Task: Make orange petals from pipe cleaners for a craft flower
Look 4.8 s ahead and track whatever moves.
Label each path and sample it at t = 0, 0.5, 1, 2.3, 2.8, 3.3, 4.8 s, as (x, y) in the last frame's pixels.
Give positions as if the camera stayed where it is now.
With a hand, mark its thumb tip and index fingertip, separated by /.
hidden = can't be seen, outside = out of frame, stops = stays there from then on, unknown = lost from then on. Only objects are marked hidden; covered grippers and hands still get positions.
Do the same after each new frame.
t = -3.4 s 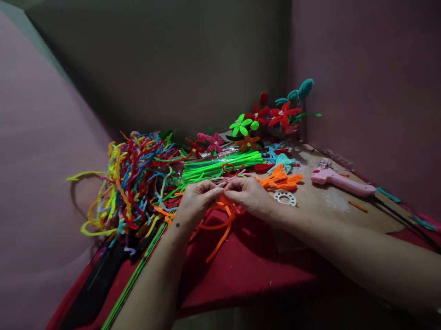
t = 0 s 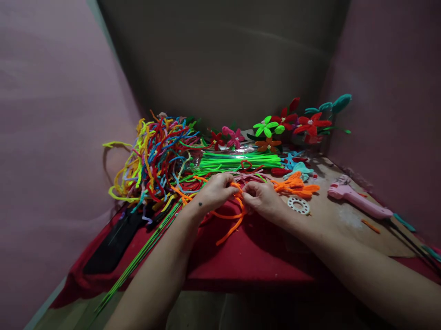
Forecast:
left hand: (237, 190)/(235, 193) (238, 192)/(235, 195) (244, 191)/(242, 180) (242, 187)/(240, 193) (249, 182)/(246, 186) (249, 188)/(248, 183) (249, 188)/(246, 192)

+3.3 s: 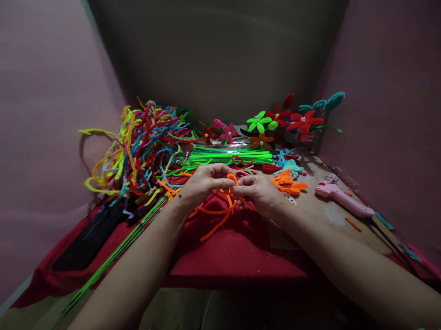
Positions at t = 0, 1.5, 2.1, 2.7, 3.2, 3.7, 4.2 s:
orange pipe cleaner petal: (232, 182) (231, 183) (235, 183) (243, 173) (236, 179) stops
left hand: (235, 184)/(235, 179) (236, 184)/(233, 188) (237, 171)/(233, 183) (241, 182)/(234, 190) (238, 178)/(236, 179) (237, 177)/(234, 184) (236, 172)/(232, 183)
right hand: (231, 190)/(236, 193) (231, 190)/(237, 195) (232, 187)/(239, 193) (240, 177)/(244, 185) (234, 184)/(242, 190) (234, 187)/(242, 194) (232, 188)/(241, 195)

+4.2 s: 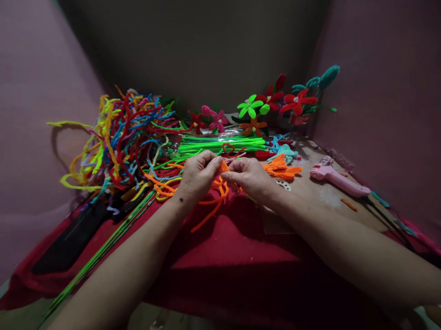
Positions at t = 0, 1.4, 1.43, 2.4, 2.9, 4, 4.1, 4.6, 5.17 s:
left hand: (223, 159)/(220, 170) (226, 174)/(225, 174) (226, 175)/(225, 175) (228, 174)/(228, 173) (232, 165)/(228, 169) (237, 158)/(232, 159) (236, 158)/(231, 160) (233, 158)/(228, 163) (233, 162)/(230, 172)
right hand: (220, 175)/(230, 182) (225, 176)/(231, 177) (225, 176)/(232, 177) (230, 177)/(235, 178) (230, 177)/(232, 180) (233, 175)/(239, 176) (233, 176)/(239, 176) (230, 174)/(239, 180) (229, 174)/(237, 183)

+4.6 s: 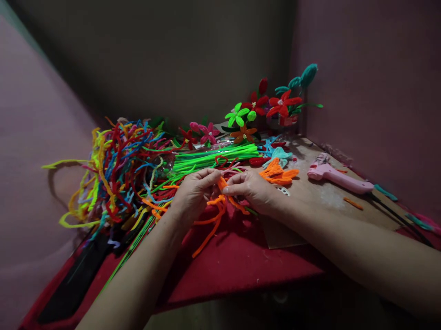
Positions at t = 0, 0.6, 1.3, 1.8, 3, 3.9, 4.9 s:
orange pipe cleaner petal: (222, 186) (222, 188) (221, 183) (226, 184) (233, 170) (240, 164) (225, 176)
left hand: (223, 174)/(220, 179) (225, 177)/(224, 188) (228, 185)/(225, 189) (227, 177)/(226, 183) (226, 177)/(225, 185) (248, 189)/(242, 200) (225, 181)/(225, 179)
right hand: (222, 191)/(233, 196) (223, 190)/(232, 199) (226, 191)/(230, 197) (228, 192)/(231, 197) (231, 174)/(240, 182) (235, 168)/(239, 175) (225, 181)/(230, 190)

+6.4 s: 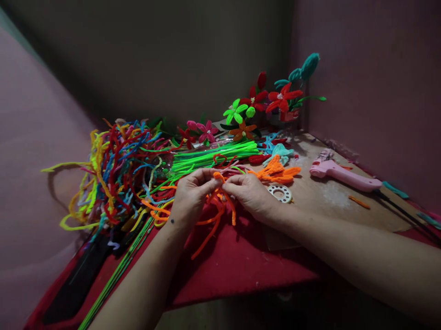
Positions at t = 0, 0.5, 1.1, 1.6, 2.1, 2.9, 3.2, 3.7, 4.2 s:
orange pipe cleaner petal: (220, 181) (223, 183) (222, 189) (217, 188) (222, 181) (232, 166) (240, 155) (236, 162) (231, 168)
left hand: (223, 179)/(221, 177) (225, 181)/(222, 181) (222, 180)/(224, 181) (216, 174)/(215, 183) (220, 177)/(222, 184) (213, 178)/(215, 188) (234, 211)/(233, 207) (170, 198)/(169, 200) (189, 201)/(189, 203)
right hand: (223, 187)/(230, 197) (225, 191)/(232, 197) (225, 195)/(232, 199) (222, 191)/(225, 200) (223, 188)/(226, 193) (228, 175)/(236, 179) (237, 162)/(242, 165) (232, 169)/(238, 174) (230, 175)/(236, 177)

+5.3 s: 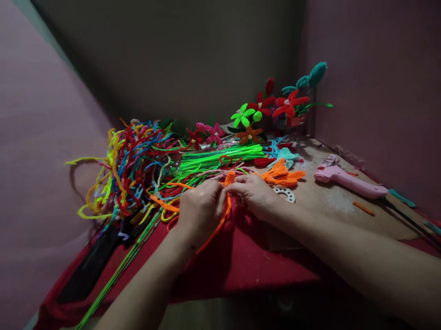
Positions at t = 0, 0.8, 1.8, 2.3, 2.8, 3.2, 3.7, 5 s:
orange pipe cleaner petal: (229, 181) (229, 178) (229, 178) (233, 178) (231, 176) (237, 177) (238, 172) (227, 185)
left hand: (225, 190)/(223, 197) (227, 189)/(225, 193) (227, 191)/(230, 199) (228, 189)/(229, 199) (230, 193)/(229, 200) (226, 192)/(226, 193) (234, 196)/(231, 190) (229, 190)/(226, 195)
right hand: (227, 190)/(235, 192) (227, 184)/(225, 185) (227, 187)/(226, 188) (229, 184)/(232, 187) (227, 186)/(229, 188) (230, 184)/(239, 185) (233, 182)/(235, 183) (229, 177)/(231, 184)

